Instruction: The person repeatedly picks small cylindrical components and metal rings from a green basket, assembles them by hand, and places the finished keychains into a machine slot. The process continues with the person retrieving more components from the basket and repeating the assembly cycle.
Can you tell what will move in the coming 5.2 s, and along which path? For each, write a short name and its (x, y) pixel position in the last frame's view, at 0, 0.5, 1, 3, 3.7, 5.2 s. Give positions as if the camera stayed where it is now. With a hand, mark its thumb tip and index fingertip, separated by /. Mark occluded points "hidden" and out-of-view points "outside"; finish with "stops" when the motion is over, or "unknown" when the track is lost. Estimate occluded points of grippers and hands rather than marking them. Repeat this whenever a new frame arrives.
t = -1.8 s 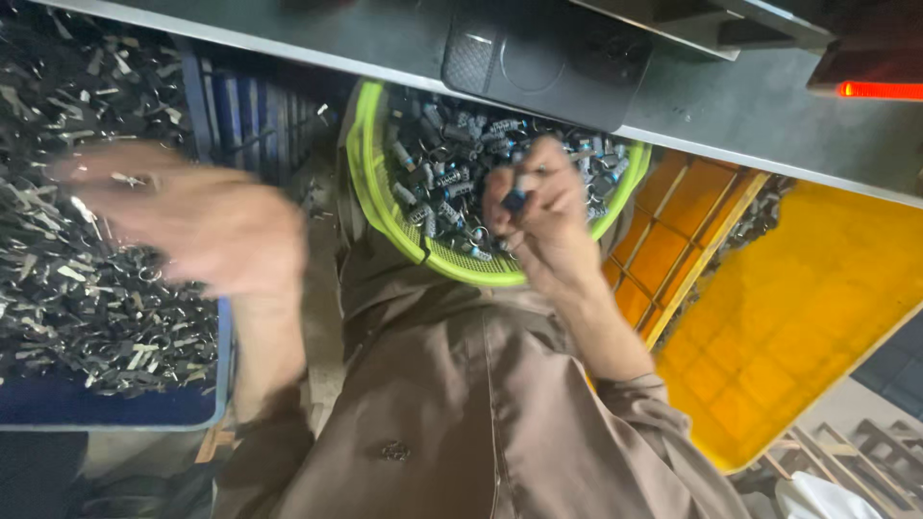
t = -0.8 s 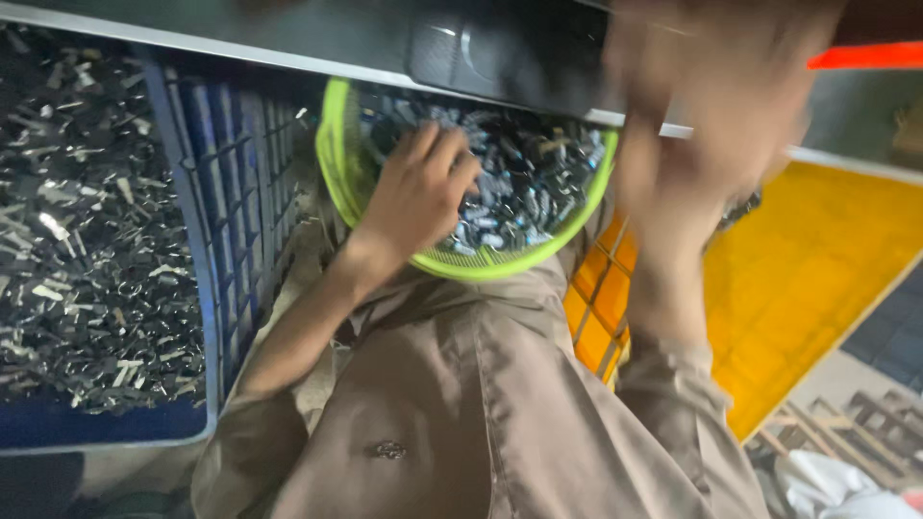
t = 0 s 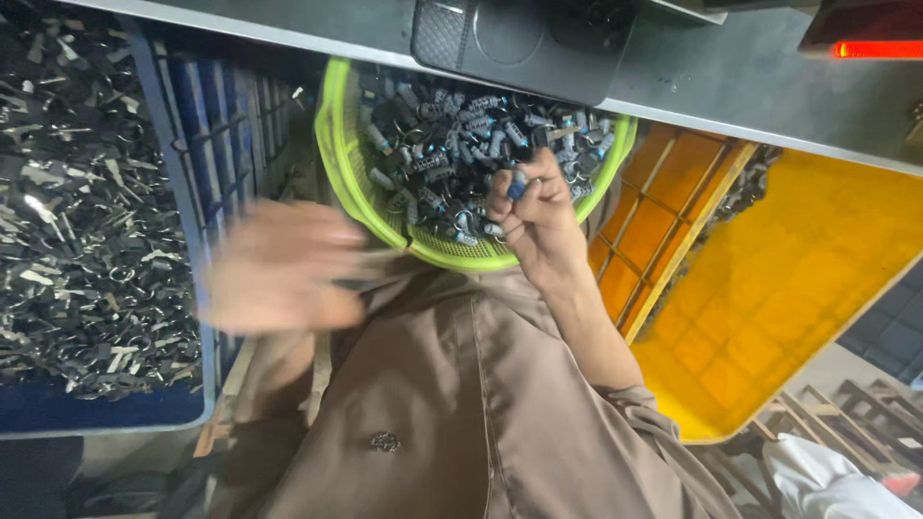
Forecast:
left hand: (335, 277)/(335, 245) (422, 178)/(434, 148) (408, 142)/(413, 125) (516, 169)/(525, 160) (486, 209)/(499, 193) (416, 193)/(400, 180)

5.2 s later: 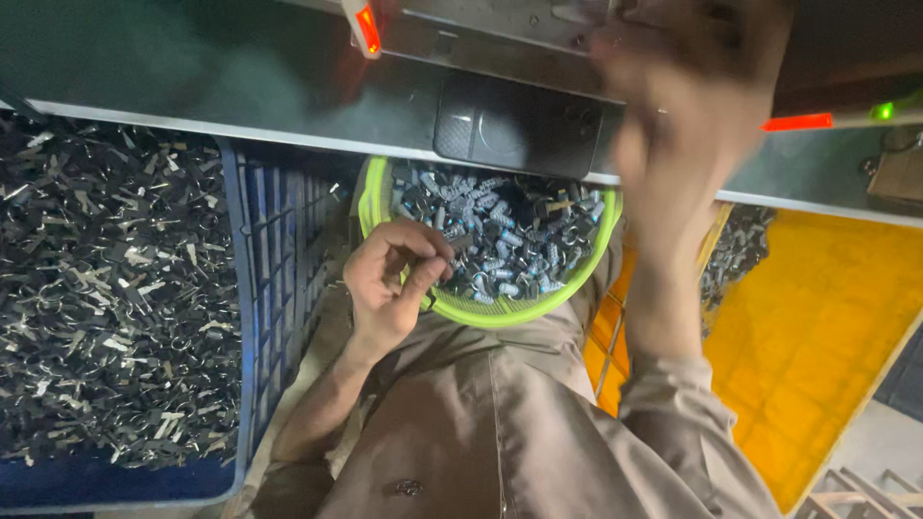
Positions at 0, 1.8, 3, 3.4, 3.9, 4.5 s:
left hand: (441, 261)/(427, 250) (473, 297)/(480, 278) (463, 271)/(468, 262) (434, 300)/(451, 282) (384, 281)/(416, 281) (442, 273)/(439, 264)
right hand: (634, 105)/(615, 74) (619, 83)/(608, 73) (497, 264)/(505, 246) (501, 252)/(515, 239) unknown

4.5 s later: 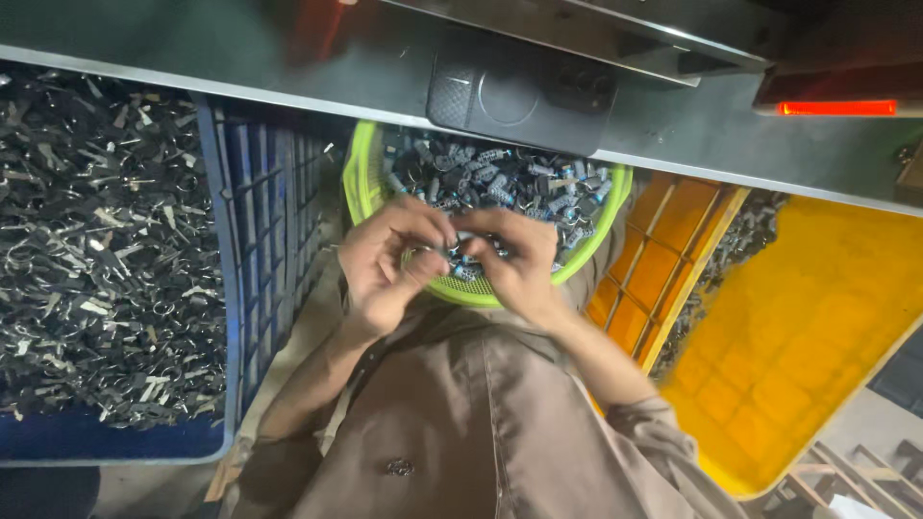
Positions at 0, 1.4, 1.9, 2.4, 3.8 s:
left hand: (432, 253)/(430, 242) (452, 242)/(450, 223) (464, 244)/(460, 225) (460, 255)/(457, 239) (427, 224)/(411, 209)

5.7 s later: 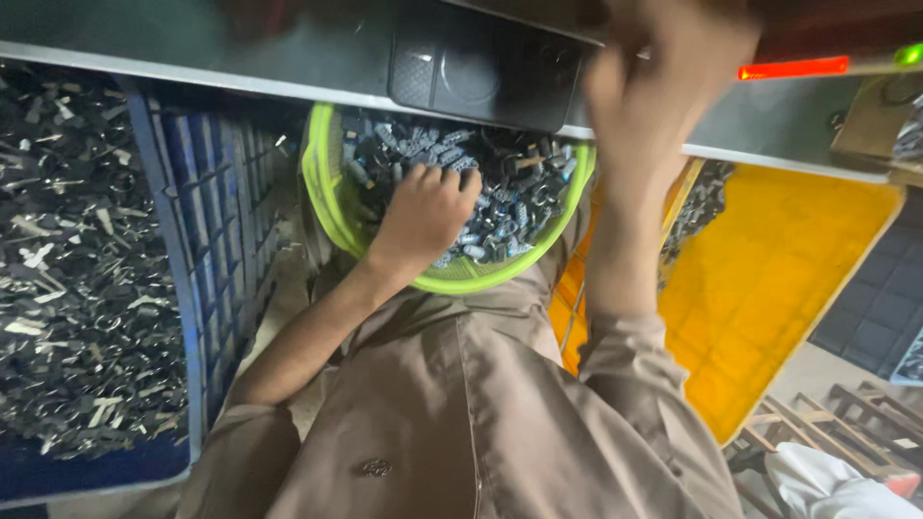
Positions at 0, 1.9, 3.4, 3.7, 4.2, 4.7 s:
blue-gray cylindrical component: hidden hidden (507, 173) (467, 220) (458, 230) hidden
left hand: (455, 200)/(462, 189) (494, 224)/(512, 216) (389, 235)/(382, 228) (432, 252)/(424, 219) (456, 238)/(466, 213) (406, 232)/(399, 218)

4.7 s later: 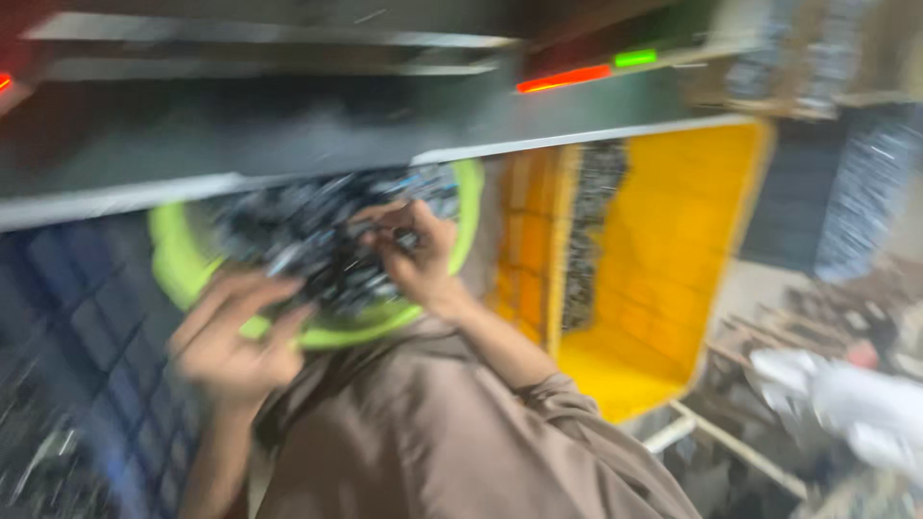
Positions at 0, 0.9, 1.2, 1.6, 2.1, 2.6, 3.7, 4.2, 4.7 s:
blue-gray cylindrical component: hidden (320, 263) (358, 255) (370, 234) hidden hidden hidden hidden hidden
blue-gray cylindrical component: hidden hidden hidden hidden hidden hidden (382, 232) (408, 81) hidden
left hand: (297, 295)/(283, 285) (315, 281)/(292, 252) (331, 276)/(318, 266) outside (322, 259)/(322, 247) (357, 254)/(346, 253) (323, 290)/(330, 282) (270, 282)/(293, 302) (252, 272)/(273, 295)
right hand: (389, 229)/(395, 228) (351, 271)/(336, 263) (369, 258)/(380, 236) (368, 233)/(380, 218) unknown

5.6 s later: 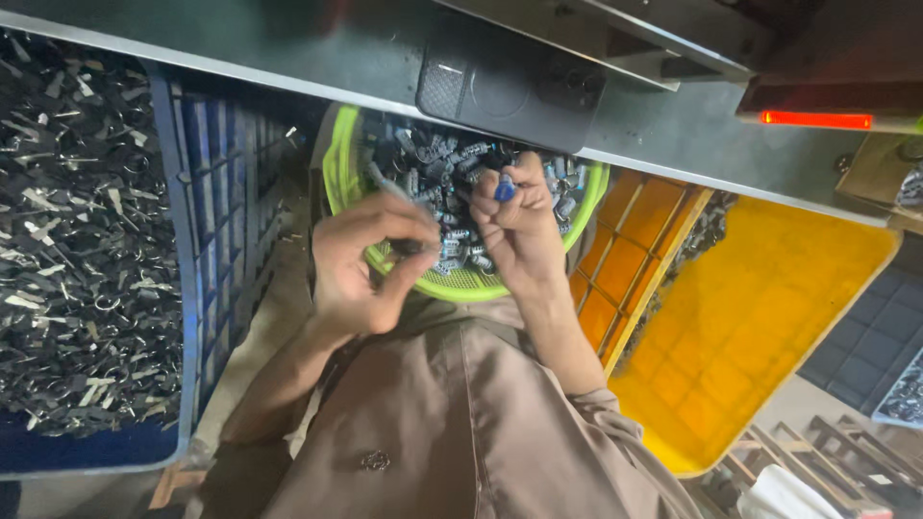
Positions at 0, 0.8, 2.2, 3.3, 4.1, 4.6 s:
blue-gray cylindrical component: hidden (405, 193) (564, 133) hidden hidden hidden
blue-gray cylindrical component: hidden hidden hidden (433, 213) (485, 201) hidden
left hand: (427, 246)/(425, 239) (397, 239)/(392, 240) (391, 221)/(390, 206) (423, 228)/(413, 205) (407, 277)/(397, 257) (389, 272)/(385, 283)
right hand: (491, 198)/(515, 175) (664, 53)/(663, 9) (562, 142)/(591, 110) (463, 222)/(443, 197) (479, 218)/(492, 181) outside

